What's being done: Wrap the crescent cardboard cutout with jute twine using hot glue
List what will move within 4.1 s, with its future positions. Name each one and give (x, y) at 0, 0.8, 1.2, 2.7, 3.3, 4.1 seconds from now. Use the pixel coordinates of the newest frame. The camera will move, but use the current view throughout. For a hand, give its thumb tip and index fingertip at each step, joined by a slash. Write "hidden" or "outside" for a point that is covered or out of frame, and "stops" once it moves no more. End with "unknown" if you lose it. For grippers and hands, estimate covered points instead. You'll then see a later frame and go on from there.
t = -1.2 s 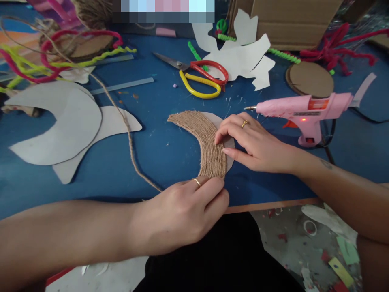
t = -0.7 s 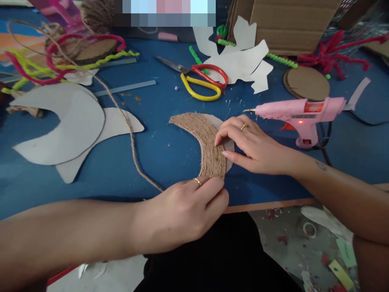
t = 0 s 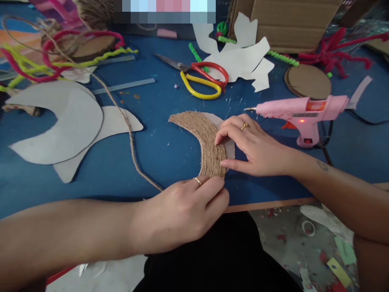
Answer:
twine-covered crescent cardboard cutout: (211, 145) (211, 145) (212, 146) (213, 151) (192, 91) (130, 162)
left hand: (214, 200)/(222, 197) (214, 200)/(221, 197) (213, 200)/(220, 198) (204, 146)/(223, 115) unknown
right hand: (221, 163)/(219, 145) (221, 174)/(219, 145) (220, 175)/(220, 145) (245, 138)/(242, 138) (283, 107)/(255, 139) (154, 156)/(178, 181)

